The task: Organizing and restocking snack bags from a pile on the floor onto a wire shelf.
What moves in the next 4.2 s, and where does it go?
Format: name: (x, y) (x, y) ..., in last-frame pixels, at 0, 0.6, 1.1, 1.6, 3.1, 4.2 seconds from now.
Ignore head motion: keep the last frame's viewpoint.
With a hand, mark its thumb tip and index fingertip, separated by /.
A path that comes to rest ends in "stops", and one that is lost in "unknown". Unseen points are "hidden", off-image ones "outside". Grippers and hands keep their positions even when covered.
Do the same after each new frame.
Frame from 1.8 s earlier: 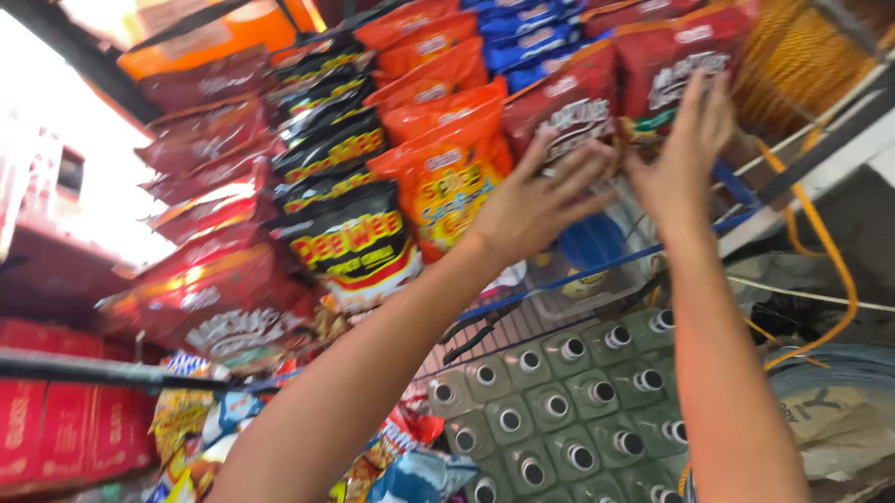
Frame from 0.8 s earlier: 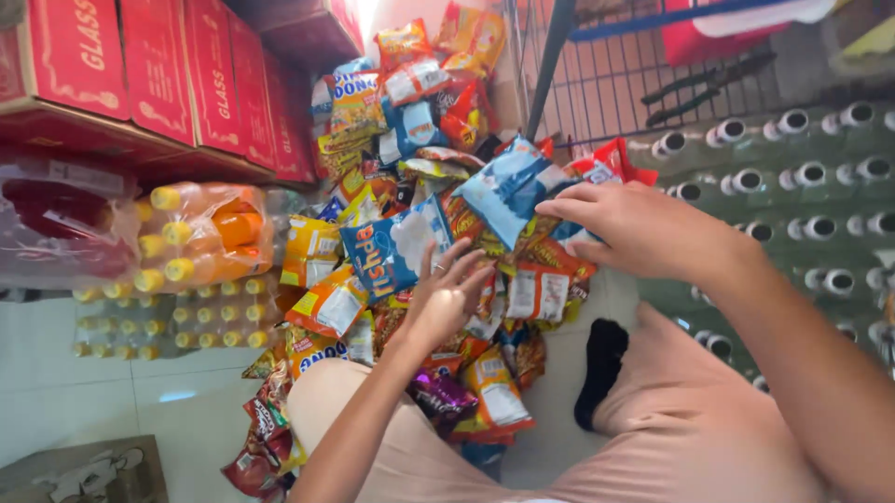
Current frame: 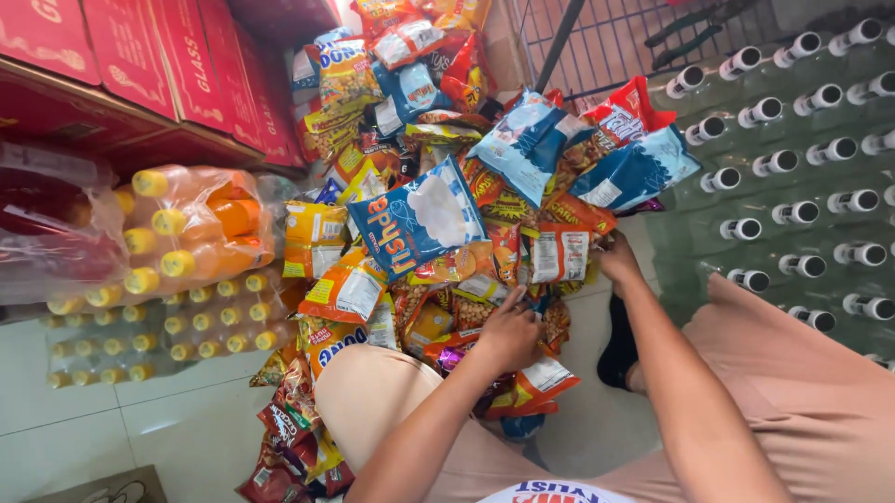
dark red Marty's Cracklin' snack bag: (561, 256) (588, 238) (492, 242) (488, 241) (481, 272) (447, 278)
left hand: (536, 353)/(533, 335) (546, 280)/(543, 266) (501, 252)/(487, 211) (494, 235)/(486, 214) (475, 250)/(470, 250) (429, 233)/(432, 238)
right hand: (585, 251)/(595, 232) (607, 227)/(616, 224) (568, 207)/(574, 181) (520, 222)/(523, 197) (503, 238)/(495, 227) (483, 272)/(489, 229)

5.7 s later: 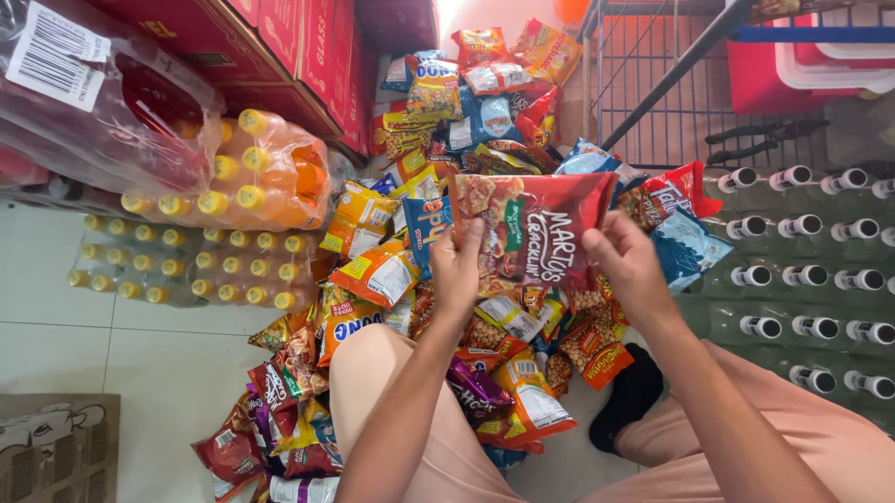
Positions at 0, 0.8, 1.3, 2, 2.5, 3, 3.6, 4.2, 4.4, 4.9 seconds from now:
dark red Marty's Cracklin' snack bag: (536, 229) (536, 227) (554, 277) (521, 253) (532, 254) (530, 263) (517, 255) (538, 226) (579, 221) (796, 153)
left hand: (479, 223)/(489, 236) (463, 220)/(470, 247) (503, 241)/(466, 185) (501, 231)/(489, 222) (510, 238)/(497, 217) (480, 231)/(497, 231) (454, 219)/(473, 221) (541, 268)/(540, 240) (574, 259)/(576, 233) (761, 204)/(740, 182)
right hand: (597, 228)/(598, 225) (611, 214)/(608, 229) (587, 248)/(587, 240) (557, 257)/(551, 234) (586, 221)/(581, 222) (590, 221)/(578, 228) (567, 248)/(563, 236) (602, 229)/(602, 208) (634, 240)/(623, 218) (827, 210)/(869, 166)

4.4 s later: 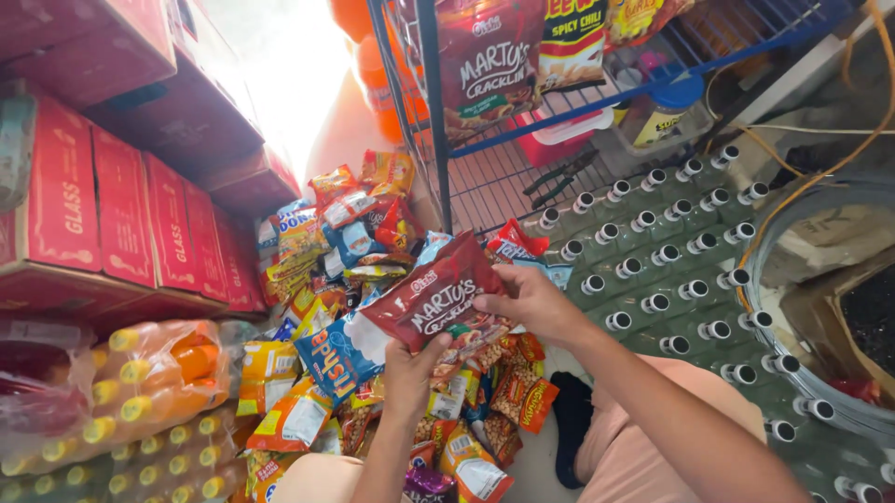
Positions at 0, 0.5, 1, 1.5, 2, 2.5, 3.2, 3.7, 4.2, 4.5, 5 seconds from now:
dark red Marty's Cracklin' snack bag: (441, 303) (568, 183) outside outside outside outside hidden hidden hidden hidden hidden
left hand: (448, 337)/(443, 314) (557, 234)/(537, 223) (728, 50)/outside (716, 28)/outside (713, 19)/outside (624, 159)/(650, 117) (415, 424)/(416, 414) (382, 493)/(380, 471) outside outside (286, 493)/(237, 481)
right hand: (476, 305)/(465, 290) (603, 219)/(615, 174) (792, 15)/outside outside outside (814, 23)/(817, 4) (522, 345)/(494, 343) outside/(466, 478) outside outside (360, 456)/(356, 445)

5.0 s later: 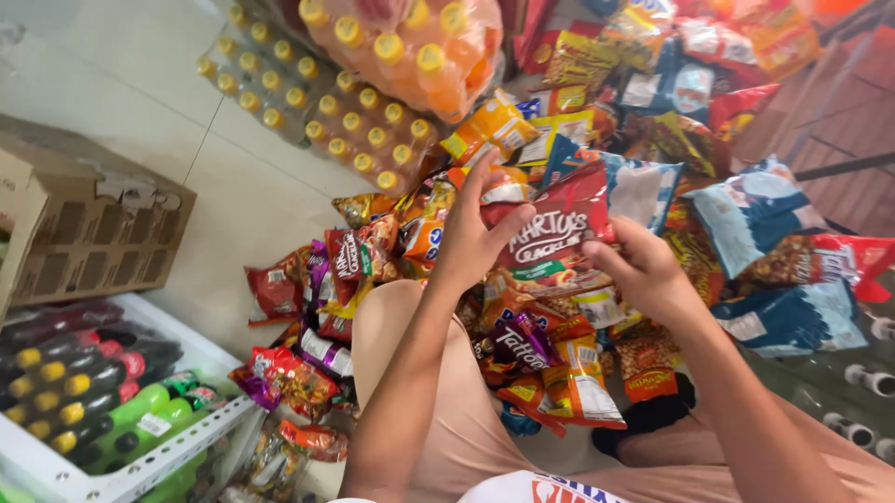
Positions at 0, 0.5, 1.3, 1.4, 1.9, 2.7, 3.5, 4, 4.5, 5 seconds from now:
dark red Marty's Cracklin' snack bag: (551, 235) (654, 247) (676, 263) (682, 254) (669, 255) (640, 233) (635, 232) (633, 229) (633, 221) (672, 199)
left hand: (532, 211)/(502, 156) (637, 225)/(631, 193) (642, 201)/(645, 200) (645, 203)/(652, 201) (636, 194)/(642, 208) (663, 186)/(631, 133) (591, 147)/(606, 158) (592, 149)/(579, 164) (586, 138)/(581, 163) (614, 169)/(608, 184)
right hand: (588, 248)/(582, 235) (690, 229)/(691, 216) (753, 226)/(743, 238) (769, 223)/(756, 230) (755, 227)/(726, 225) (651, 260)/(665, 234) (733, 237)/(712, 230) (727, 240)/(709, 233) (658, 261)/(646, 244) (744, 218)/(705, 228)

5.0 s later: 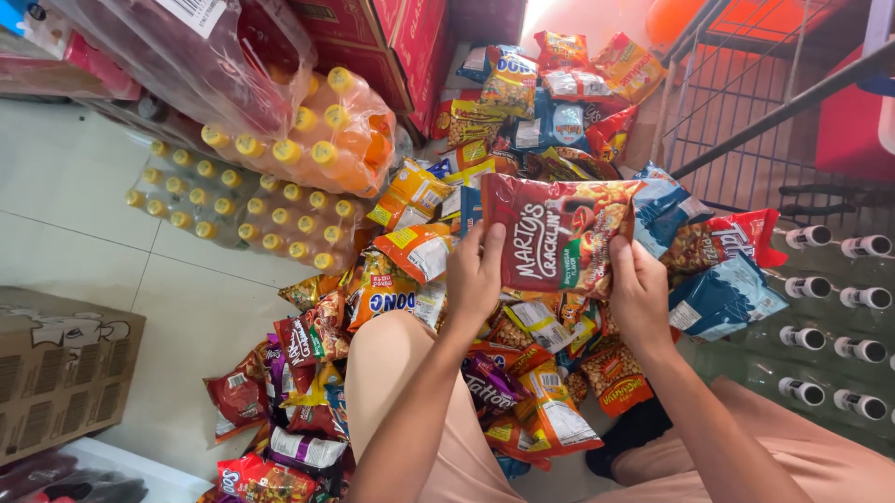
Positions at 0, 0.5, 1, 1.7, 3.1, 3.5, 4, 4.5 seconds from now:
dark red Marty's Cracklin' snack bag: (557, 236) (563, 234) (561, 241) (560, 251) (774, 262) outside outside outside
left hand: (497, 224)/(502, 235) (499, 225)/(500, 232) (484, 224)/(493, 238) (487, 230)/(490, 240) (754, 298)/(747, 248) outside outside outside
right hand: (618, 238)/(594, 252) (633, 234)/(613, 248) (650, 234)/(614, 239) (650, 219)/(635, 227) (800, 305)/(836, 232) outside outside outside

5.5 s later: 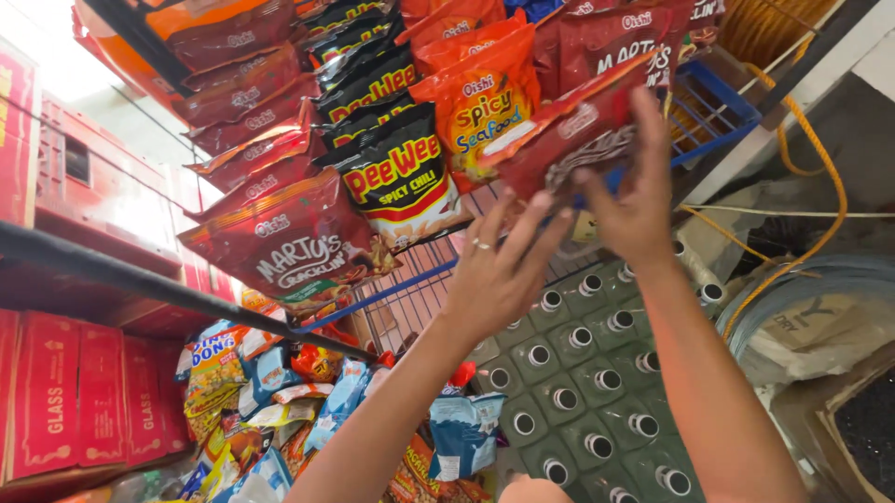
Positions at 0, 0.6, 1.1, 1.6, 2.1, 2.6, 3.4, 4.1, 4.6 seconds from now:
dark red Marty's Cracklin' snack bag: (580, 142) (775, 52) (781, 41) (755, 37) (731, 65) (748, 64) (754, 55) (744, 61) (733, 51)
left hand: (536, 254)/(565, 215) (693, 163)/(750, 103) (654, 157)/(739, 115) (628, 165)/(697, 115) (622, 170)/(678, 105) (630, 172)/(678, 109) (644, 172)/(696, 111) (689, 11)/(690, 19) (708, 5)/outside
right hand: (577, 174)/(639, 102) (783, 76)/(854, 35) (784, 72)/(830, 20) (692, 117)/(713, 47) (673, 131)/(705, 48) (686, 139)/(811, 54) (685, 113)/(813, 8) (666, 141)/(806, 30) (662, 140)/(773, 35)

